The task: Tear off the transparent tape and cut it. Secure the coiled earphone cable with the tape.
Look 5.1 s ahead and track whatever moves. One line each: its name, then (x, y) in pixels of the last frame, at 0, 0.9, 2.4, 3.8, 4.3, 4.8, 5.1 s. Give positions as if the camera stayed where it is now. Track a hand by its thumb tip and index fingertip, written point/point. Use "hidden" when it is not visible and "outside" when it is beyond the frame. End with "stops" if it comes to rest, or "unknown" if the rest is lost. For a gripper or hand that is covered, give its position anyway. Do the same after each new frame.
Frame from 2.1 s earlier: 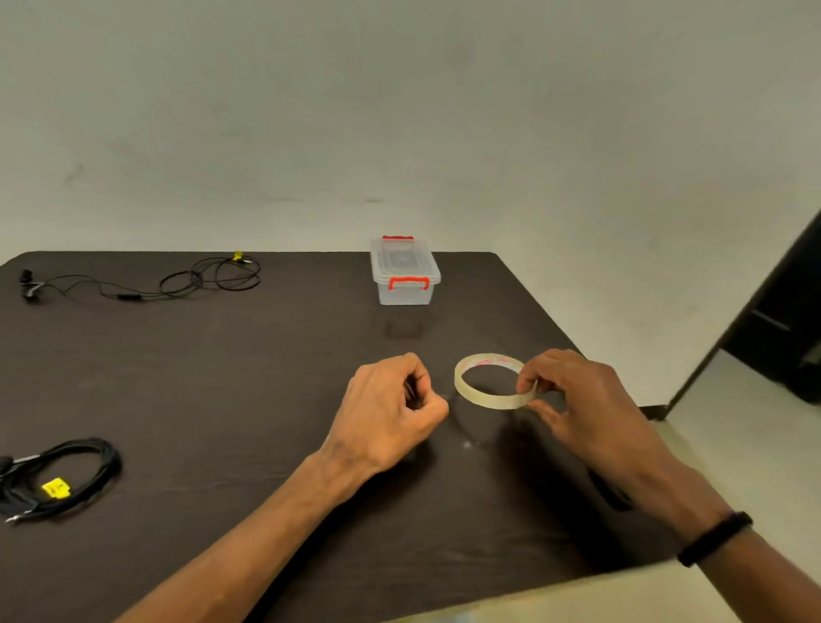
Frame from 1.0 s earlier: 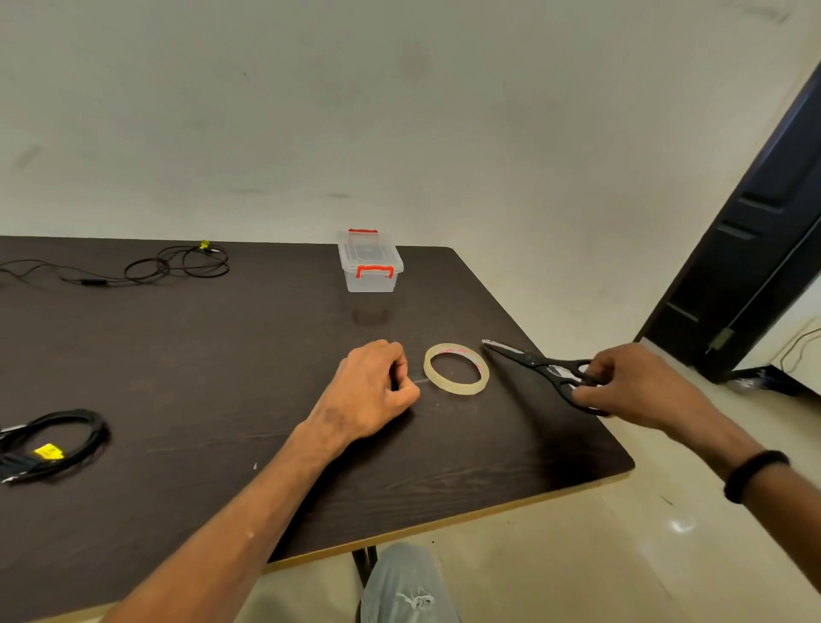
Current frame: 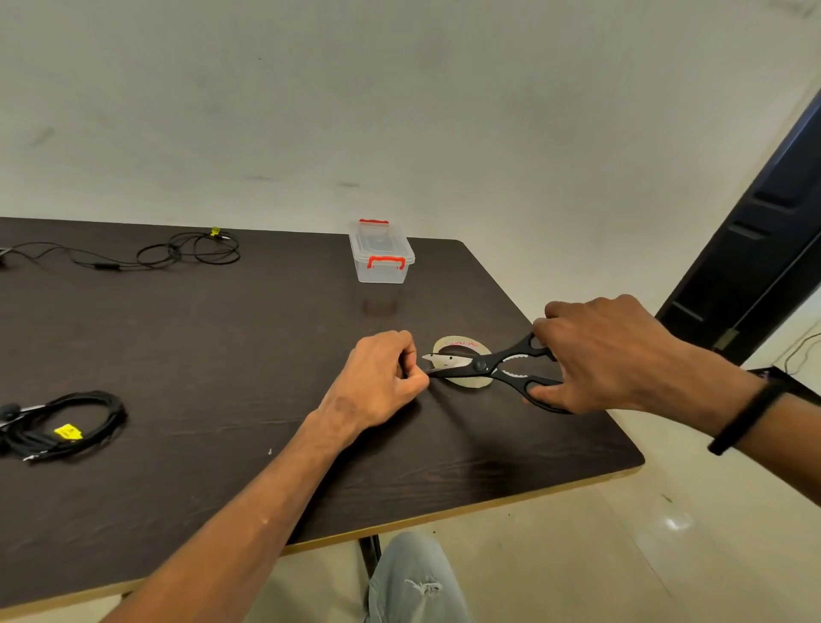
black-handled scissors: (490, 366) (503, 410) (521, 411) stops
small piece of transparent tape: hidden hidden (280, 400) (111, 355) (95, 358) (130, 328) (164, 313)
black earphones with yellow tag: (62, 426) (62, 426) (62, 426) (63, 421) (50, 420) (95, 386) (152, 365)
left hand: (416, 370)/(410, 373) (400, 341)/(394, 349) (280, 402)/(301, 382) (58, 390)/(57, 388) (65, 379)/(74, 382) (94, 338)/(110, 346) (136, 325)/(158, 328)
right hand: (513, 386)/(545, 346) (548, 450)/(548, 416) (301, 405)/(286, 411) (119, 349)/(119, 360) (108, 359)/(105, 365) (144, 341)/(145, 333) (179, 347)/(180, 309)

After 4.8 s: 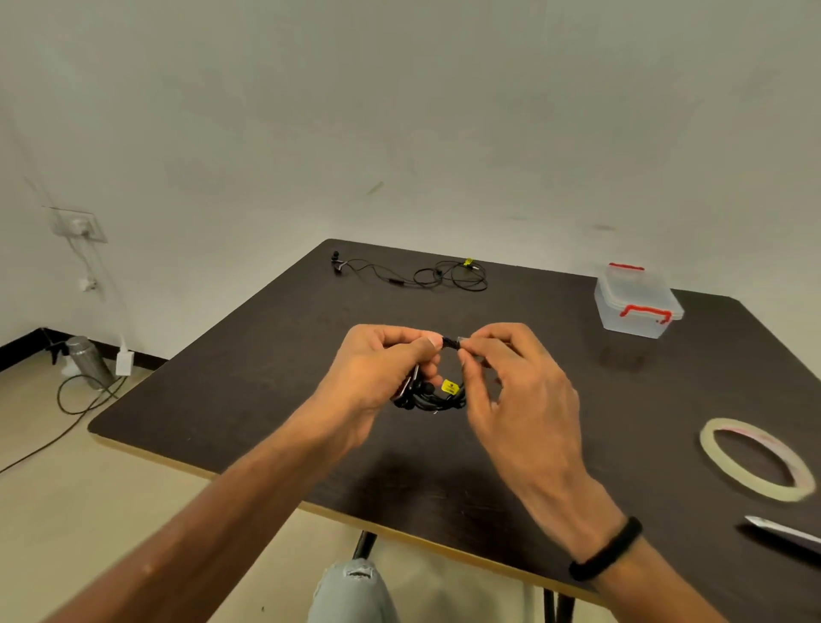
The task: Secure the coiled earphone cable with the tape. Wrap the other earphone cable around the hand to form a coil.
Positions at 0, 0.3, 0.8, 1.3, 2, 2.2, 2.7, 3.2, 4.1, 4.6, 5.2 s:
small piece of transparent tape: (459, 340) (494, 335) (545, 331) (578, 329) hidden hidden hidden (580, 386) (348, 348) hidden hidden
black earphones with yellow tag: (434, 379) (481, 375) (523, 374) (557, 375) (570, 396) (569, 397) (573, 429) (542, 409) (341, 376) (307, 386) (297, 387)
left hand: (436, 342)/(440, 350) (474, 341)/(483, 346) (522, 329)/(531, 336) (555, 329)/(564, 337) (571, 354)/(579, 371) (567, 355)/(581, 357) (589, 386)/(600, 391) (548, 368)/(556, 371) (306, 358)/(318, 359) (287, 351)/(282, 372) (432, 309)/(425, 282)
right hand: (469, 353)/(466, 346) (500, 365)/(505, 334) (556, 353)/(557, 323) (572, 373)/(588, 334) (597, 366)/(609, 355) (584, 373)/(594, 369) (601, 428)/(588, 426) (587, 438)/(564, 408) (357, 369)/(372, 364) (338, 352)/(344, 362) (465, 307)/(470, 297)

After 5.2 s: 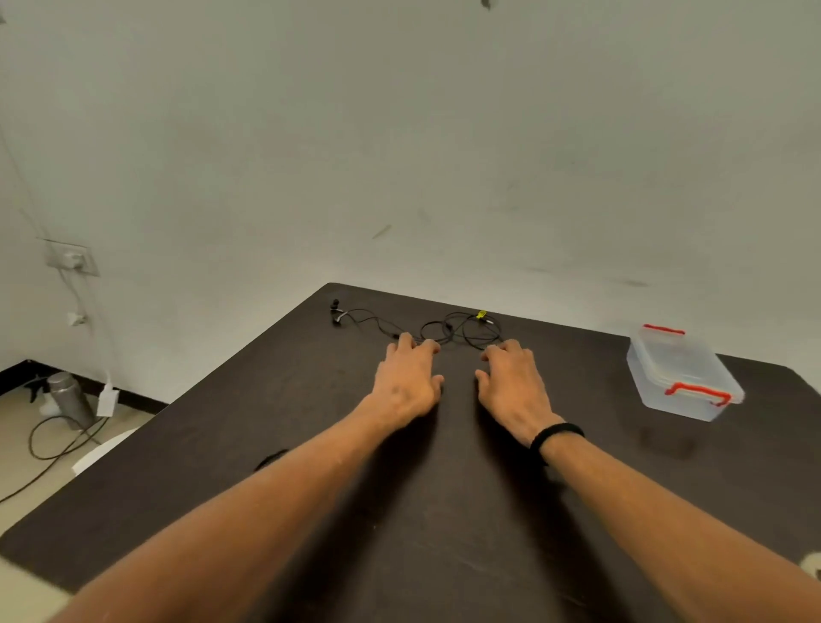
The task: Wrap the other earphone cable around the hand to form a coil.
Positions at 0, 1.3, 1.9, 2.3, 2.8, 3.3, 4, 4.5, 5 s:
black earphones with yellow tag and inline remote: (436, 328) (443, 330) (491, 370) (519, 384) (522, 381) (546, 388) (560, 396) (546, 392) (556, 413)
left hand: (441, 376)/(434, 342) (471, 359)/(470, 349) (523, 396)/(510, 397) (538, 431)/(532, 385) (538, 410)/(535, 404) (473, 363)/(473, 370) (544, 417)/(534, 424) (473, 345)/(462, 381) (564, 414)/(567, 379)
right hand: (479, 374)/(485, 362) (480, 349)/(490, 331) (596, 375)/(587, 366) (582, 410)/(571, 387) (575, 423)/(568, 382) (703, 399)/(688, 398) (553, 432)/(534, 388) (575, 424)/(584, 423) (566, 415)/(550, 408)

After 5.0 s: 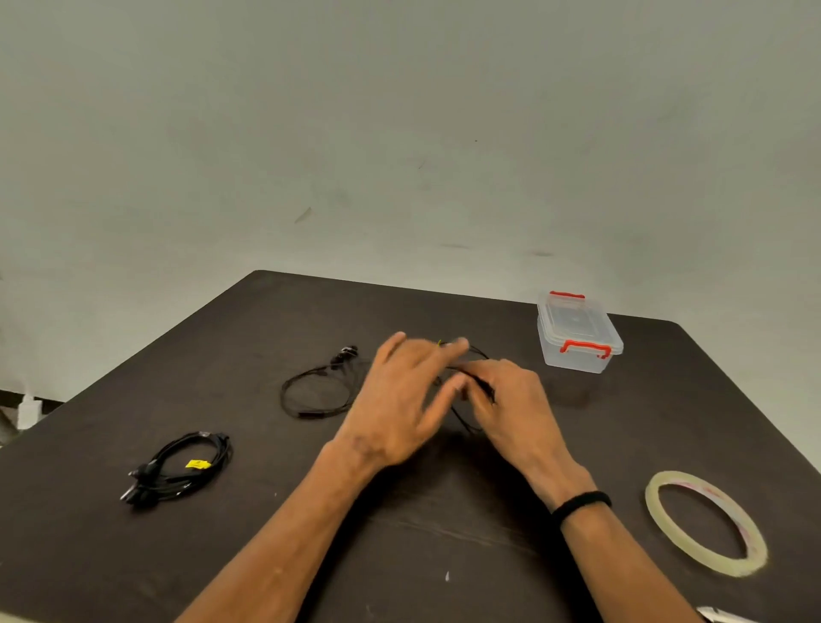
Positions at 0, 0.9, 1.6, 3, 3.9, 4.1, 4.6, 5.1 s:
black earphones with yellow tag and inline remote: (449, 375) (472, 374) (472, 373) (447, 365) (431, 343) (434, 347) (418, 333) (419, 335)
left hand: (453, 374)/(459, 343) (435, 357)/(419, 362) (381, 329)/(357, 375) (437, 357)/(442, 327) (383, 331)/(386, 326) (371, 331)/(370, 300) (354, 325)/(352, 312) (362, 326)/(365, 323)
right hand: (459, 376)/(447, 372) (543, 344)/(534, 348) (565, 355)/(553, 357) (462, 369)/(458, 356) (478, 359)/(477, 347) (481, 360)/(482, 347) (488, 355)/(491, 344) (479, 356)/(477, 347)

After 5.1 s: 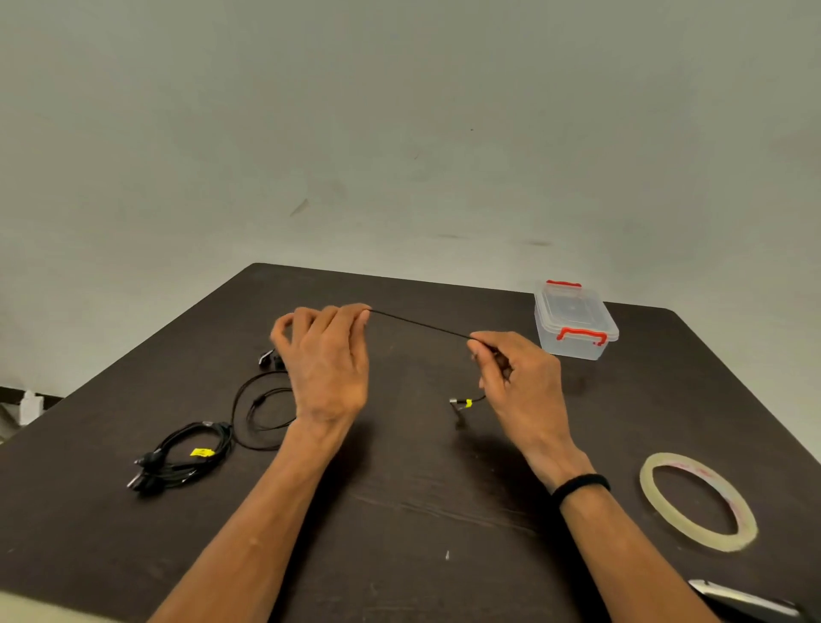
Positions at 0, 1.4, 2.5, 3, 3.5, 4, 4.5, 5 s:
black earphones with yellow tag and inline remote: (417, 324) (348, 410) (327, 403) (322, 405) (337, 398) (341, 387) (361, 381) (451, 384)
left hand: (360, 315)/(363, 313) (507, 413)/(484, 430) (452, 352)/(424, 367) (433, 339)/(414, 367) (480, 397)/(464, 409) (464, 377)/(451, 395) (480, 380)/(444, 401) (438, 341)/(415, 372)
right hand: (476, 343)/(473, 335) (555, 299)/(539, 278) (456, 357)/(453, 389) (439, 354)/(445, 376) (530, 315)/(524, 340) (506, 318)/(500, 322) (554, 318)/(524, 319) (454, 339)/(459, 399)

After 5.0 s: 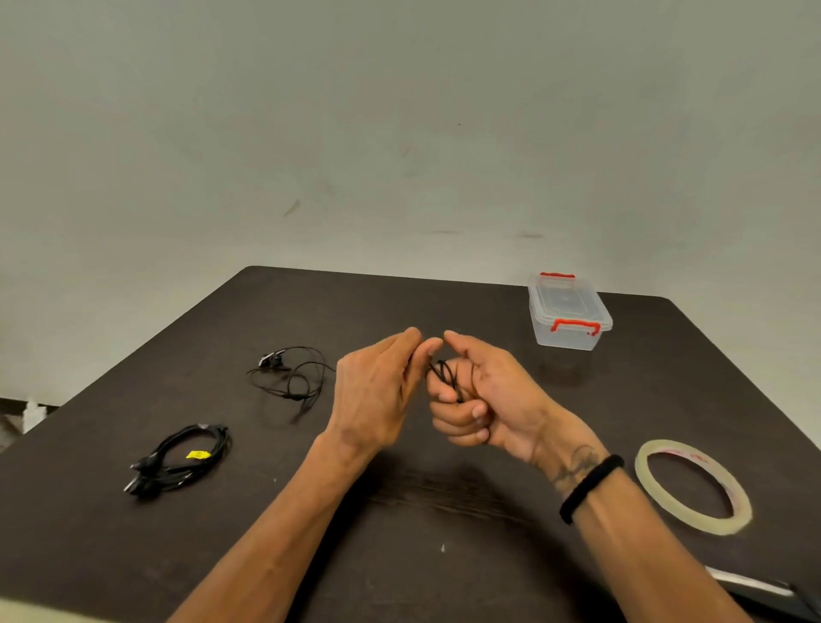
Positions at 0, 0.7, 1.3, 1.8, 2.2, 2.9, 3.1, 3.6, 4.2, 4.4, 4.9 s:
black earphones with yellow tag and inline remote: (443, 378) (522, 330) (450, 385) (475, 364) (521, 337) (436, 402) (417, 415) (469, 348) (485, 351) (450, 384) (434, 413)
left hand: (428, 336)/(407, 367) (488, 384)/(459, 410) (427, 332)/(412, 347) (455, 376)/(455, 394) (494, 395)/(465, 412) (413, 320)/(383, 366) (410, 318)/(386, 366) (442, 379)/(431, 407) (437, 343)/(418, 390) (426, 335)/(407, 382) (437, 328)/(435, 378)
right hand: (444, 333)/(451, 393) (584, 278)/(520, 306) (465, 312)/(452, 410) (546, 278)/(479, 327) (612, 290)/(538, 307) (442, 324)/(425, 423) (426, 334)/(426, 438) (557, 271)/(461, 313) (546, 277)/(447, 323) (475, 299)/(414, 394) (411, 366)/(460, 419)

